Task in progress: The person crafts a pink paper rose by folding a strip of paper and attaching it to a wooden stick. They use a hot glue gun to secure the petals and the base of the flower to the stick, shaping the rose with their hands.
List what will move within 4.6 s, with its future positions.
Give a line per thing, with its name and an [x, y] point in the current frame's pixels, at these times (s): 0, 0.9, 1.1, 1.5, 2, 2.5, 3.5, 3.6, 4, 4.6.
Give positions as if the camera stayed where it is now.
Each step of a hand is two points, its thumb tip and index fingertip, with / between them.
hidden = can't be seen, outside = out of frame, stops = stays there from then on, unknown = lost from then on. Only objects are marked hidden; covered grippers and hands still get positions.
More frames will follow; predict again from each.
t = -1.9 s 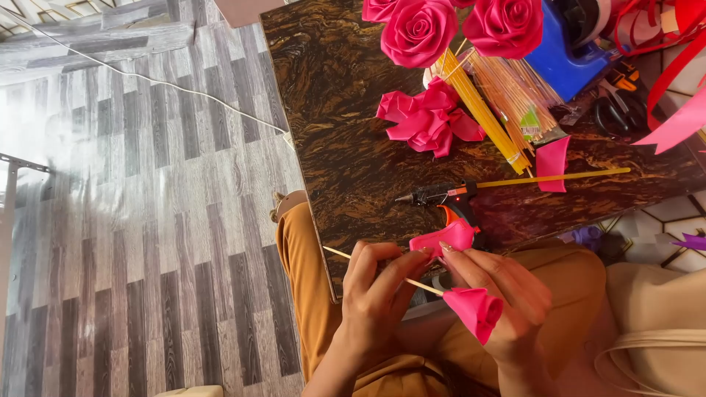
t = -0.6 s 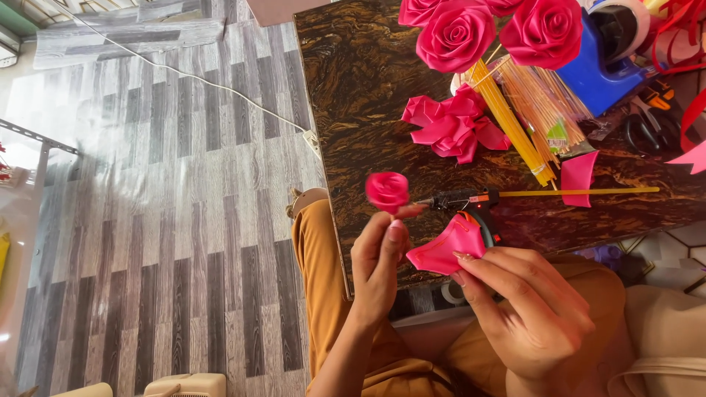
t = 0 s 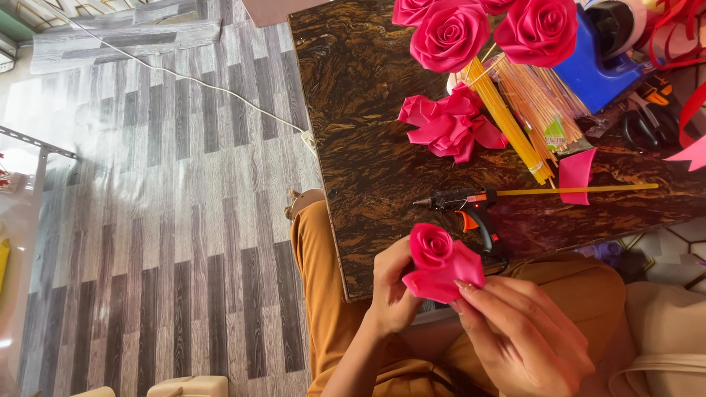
pink rose on wooden stick: [431, 245] [448, 282] [447, 282] [448, 283] [451, 282] [450, 282] [448, 273] [448, 272] [444, 269] [436, 266]
folded pink petal: [446, 278] [449, 307] [448, 308] [449, 310] [451, 309] [449, 308] [446, 295] [443, 294] [435, 289] [431, 287]
left hand: [423, 279]/[439, 259] [445, 273]/[445, 280] [445, 269]/[444, 280] [443, 268]/[440, 286] [448, 271]/[444, 284] [445, 268]/[447, 279] [438, 264]/[442, 275] [434, 263]/[439, 275] [429, 261]/[438, 271] [425, 255]/[426, 275]
right hand: [459, 298]/[467, 289] [459, 319]/[474, 310] [460, 321]/[474, 314] [456, 321]/[473, 315] [457, 316]/[472, 311] [456, 316]/[472, 310] [430, 291]/[459, 287] [427, 287]/[460, 289] [425, 282]/[449, 286] [419, 275]/[436, 276]

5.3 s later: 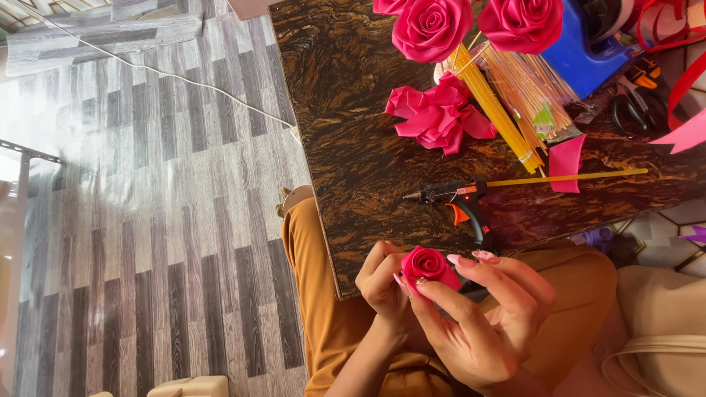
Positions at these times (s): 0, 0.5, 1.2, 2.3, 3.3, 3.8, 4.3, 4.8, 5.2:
pink rose on wooden stick: [425, 266] [428, 268] [404, 253] [428, 279] [435, 299] [438, 295] [437, 294] [434, 260] [431, 232]
folded pink petal: [439, 281] [443, 282] [424, 273] [451, 298] [457, 283] [459, 282] hidden hidden hidden
left hand: [412, 253]/[421, 262] [415, 257]/[422, 270] [404, 243]/[413, 261] [431, 275]/[429, 286] [419, 282]/[419, 277] [419, 282]/[419, 273] [417, 276]/[420, 272] [419, 242]/[418, 252] [416, 218]/[415, 238]
right hand: [411, 277]/[426, 279] [419, 284]/[423, 284] [425, 318]/[469, 317] [459, 313]/[479, 312] [476, 310]/[493, 268] [477, 293]/[494, 266] [477, 295]/[480, 260] [473, 262]/[469, 224] [466, 232]/[462, 193]

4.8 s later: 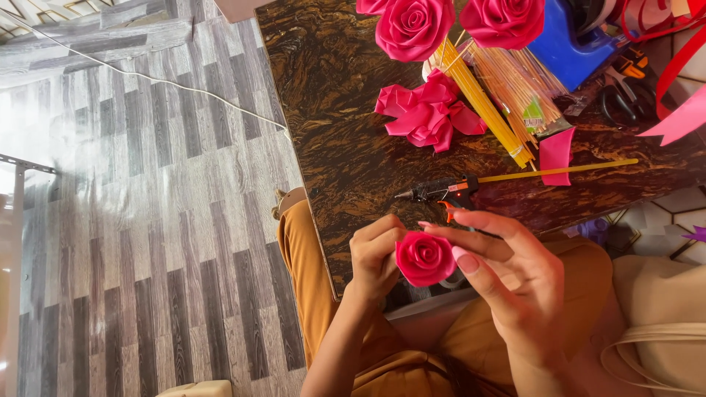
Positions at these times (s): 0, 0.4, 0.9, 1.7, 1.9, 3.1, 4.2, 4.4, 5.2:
pink rose on wooden stick: [425, 256] [420, 229] [420, 206] [416, 203] [408, 203] [414, 220] [416, 216] [418, 215] [410, 229]
left hand: [409, 239]/[409, 249] [406, 215]/[407, 235] [408, 208]/[400, 230] [405, 208]/[398, 235] [404, 213]/[417, 238] [412, 228]/[416, 248] [400, 208]/[398, 235] [403, 210]/[404, 233] [404, 220]/[407, 234]
right hand: [461, 257]/[457, 219] [453, 227]/[449, 188] [449, 201]/[443, 160] [440, 187]/[432, 148] [439, 190]/[430, 147] [455, 216]/[442, 181] [432, 194]/[408, 161] [432, 197]/[409, 159] [445, 191]/[407, 168]

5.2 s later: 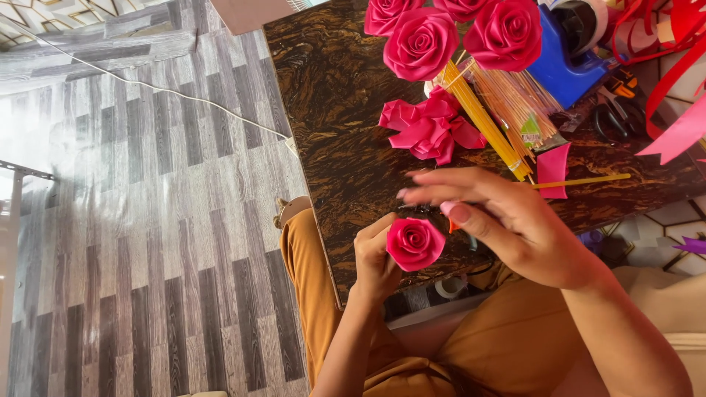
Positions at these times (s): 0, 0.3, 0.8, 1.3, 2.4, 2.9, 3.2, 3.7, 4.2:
pink rose on wooden stick: [414, 243] [411, 251] [415, 252] [414, 225] [405, 246] [401, 251] [403, 249] [346, 212] [357, 217]
left hand: [408, 234]/[410, 247] [413, 239]/[414, 245] [409, 248]/[408, 257] [403, 244]/[417, 225] [403, 252]/[405, 249] [396, 253]/[399, 252] [403, 249]/[404, 250] [366, 220]/[373, 210] [376, 229]/[387, 225]
right hand: [450, 209]/[414, 186] [442, 249]/[426, 248] [434, 253]/[424, 243] [431, 236]/[430, 227] [410, 241]/[404, 241] [454, 228]/[450, 216] [408, 244]/[400, 231] [481, 157]/[478, 150] [571, 165]/[573, 151]

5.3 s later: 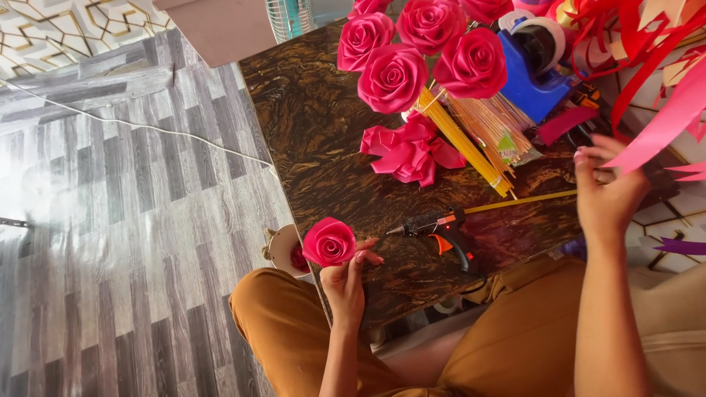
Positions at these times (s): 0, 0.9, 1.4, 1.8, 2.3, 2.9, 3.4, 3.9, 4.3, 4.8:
pink rose on wooden stick: [329, 243] [376, 222] [400, 165] [342, 179] [317, 170] [328, 163] [310, 169] [319, 170] [322, 169] [310, 169]
folded pink petal: hidden [411, 163] [395, 201] [368, 201] [358, 211] [374, 208] [364, 208] stops
black and orange hot glue gun: [439, 228] [439, 228] [439, 228] [439, 228] [431, 234] [436, 218] [422, 221] [414, 220] [416, 219] [422, 218]
left hand: [359, 251]/[377, 263] [366, 249]/[376, 251] [390, 212]/[387, 194] [359, 214]/[365, 216] [349, 220]/[350, 217] [371, 219]/[368, 217] [363, 216]/[362, 222] stops
right hand: [582, 157]/[592, 137] [401, 153]/[399, 148] [390, 191]/[388, 183] [416, 209]/[421, 190] [436, 250]/[464, 240] [439, 232]/[466, 215] [426, 231]/[451, 214] [421, 234]/[443, 216] [424, 234]/[445, 217] [430, 235]/[449, 217]

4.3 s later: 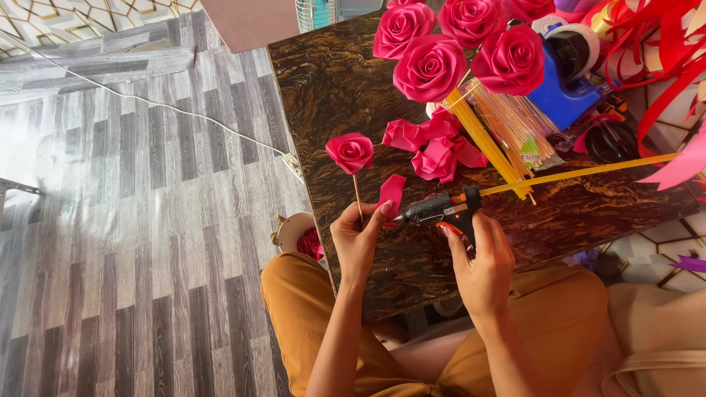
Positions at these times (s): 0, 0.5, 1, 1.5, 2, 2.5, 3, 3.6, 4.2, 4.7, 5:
pink rose on wooden stick: [351, 154] [339, 153] [342, 155] [352, 160] [358, 164] [363, 165] [367, 167] [341, 162] [339, 160] [326, 165] [329, 168]
folded pink petal: [390, 195] [387, 198] [391, 201] [396, 205] [400, 207] [402, 209] [403, 210] [401, 208] [430, 229] [427, 239] [420, 251]
black and orange hot glue gun: [448, 208] [453, 208] [460, 203] [473, 192] [479, 184] [479, 179] [475, 177] [465, 198] [471, 204] stops
left hand: [390, 207]/[386, 211] [386, 205]/[384, 211] [390, 208]/[386, 216] [395, 215]/[391, 220] [401, 216]/[396, 220] [401, 217]/[396, 221] [403, 219]/[397, 222] [399, 214]/[396, 218] [417, 233]/[415, 246] [415, 239]/[411, 252] [421, 243]/[411, 253]
right hand: [447, 228]/[470, 212] [453, 230]/[474, 213] [458, 224]/[480, 206] [472, 214]/[492, 198] [478, 206]/[498, 189] [478, 202]/[499, 185] [471, 200]/[494, 182] [455, 216]/[489, 206] [421, 223]/[397, 206] [425, 234]/[399, 224] [427, 237]/[410, 245]

